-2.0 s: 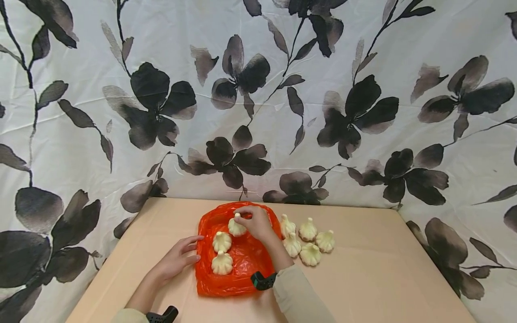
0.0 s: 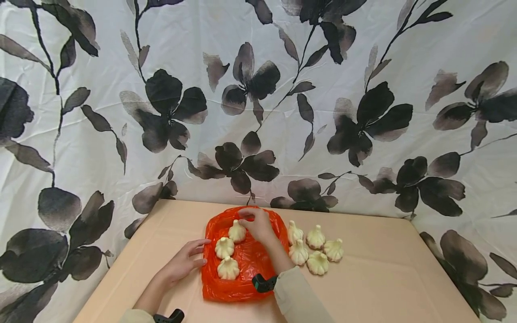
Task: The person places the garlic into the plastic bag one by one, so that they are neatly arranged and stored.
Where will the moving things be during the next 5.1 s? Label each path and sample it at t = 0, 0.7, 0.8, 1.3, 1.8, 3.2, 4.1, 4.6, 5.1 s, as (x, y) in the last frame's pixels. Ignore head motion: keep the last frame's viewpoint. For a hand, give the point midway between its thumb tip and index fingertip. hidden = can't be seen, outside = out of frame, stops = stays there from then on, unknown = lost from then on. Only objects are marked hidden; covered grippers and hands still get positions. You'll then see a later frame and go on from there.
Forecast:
right hand: (236, 218) (250, 217) (253, 218) (271, 227) (287, 234) (320, 251) (320, 259) (322, 257) (317, 248)

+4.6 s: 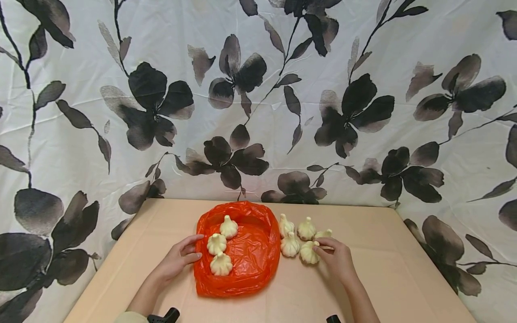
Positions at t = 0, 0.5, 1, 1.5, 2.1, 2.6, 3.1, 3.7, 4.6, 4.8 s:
white garlic bulb: (309, 252) (304, 244) (285, 241) (270, 240) (264, 241) (249, 244) (243, 247) (244, 253) (239, 253) (240, 256)
right hand: (313, 246) (308, 238) (289, 235) (273, 233) (265, 234) (249, 237) (241, 241) (242, 244) (236, 246) (236, 249)

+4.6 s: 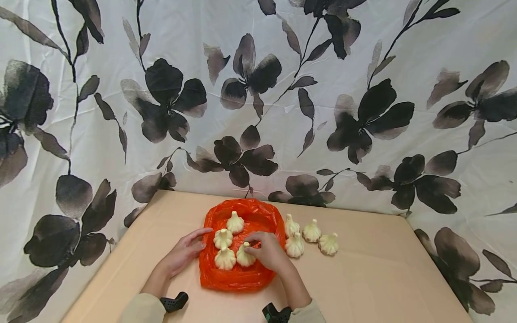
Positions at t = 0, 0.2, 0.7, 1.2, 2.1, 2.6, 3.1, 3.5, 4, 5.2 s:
right hand: (242, 249) (242, 251) (247, 252) (253, 246) (292, 232) (299, 232) stops

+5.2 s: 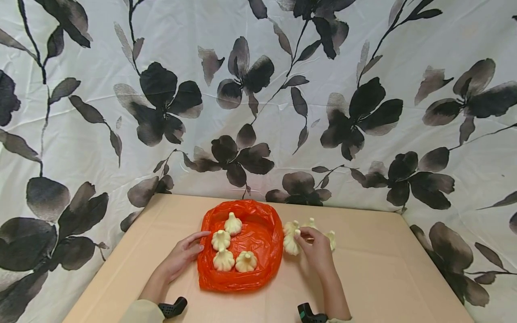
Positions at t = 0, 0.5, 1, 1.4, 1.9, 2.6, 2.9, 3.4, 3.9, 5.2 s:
white garlic bulb: (291, 243) (290, 232) (281, 226) (272, 221) (262, 223) (247, 227) (243, 229) stops
left hand: (204, 240) (208, 237) (208, 234) (208, 230) stops
right hand: (294, 236) (292, 224) (281, 218) (271, 214) (261, 215) (245, 219) (241, 220) (241, 223) (246, 219) (282, 213)

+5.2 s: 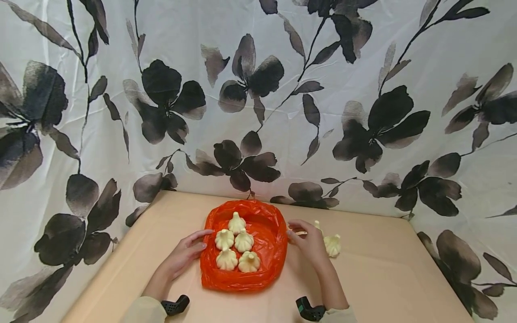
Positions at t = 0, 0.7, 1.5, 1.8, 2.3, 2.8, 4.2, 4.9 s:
white garlic bulb: (292, 237) (292, 237) (292, 237) (294, 236) (292, 239) (293, 240) (259, 228) (253, 226)
right hand: (287, 229) (297, 231) (299, 230) (297, 231) (296, 233) (298, 234) (262, 224) (255, 219)

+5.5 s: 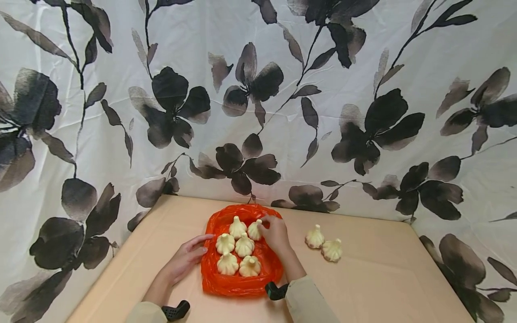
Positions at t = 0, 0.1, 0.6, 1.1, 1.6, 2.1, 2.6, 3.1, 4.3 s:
right hand: (256, 225) (256, 225) (262, 222) (277, 222) (294, 229) (322, 240) (341, 249) (344, 247) (337, 248)

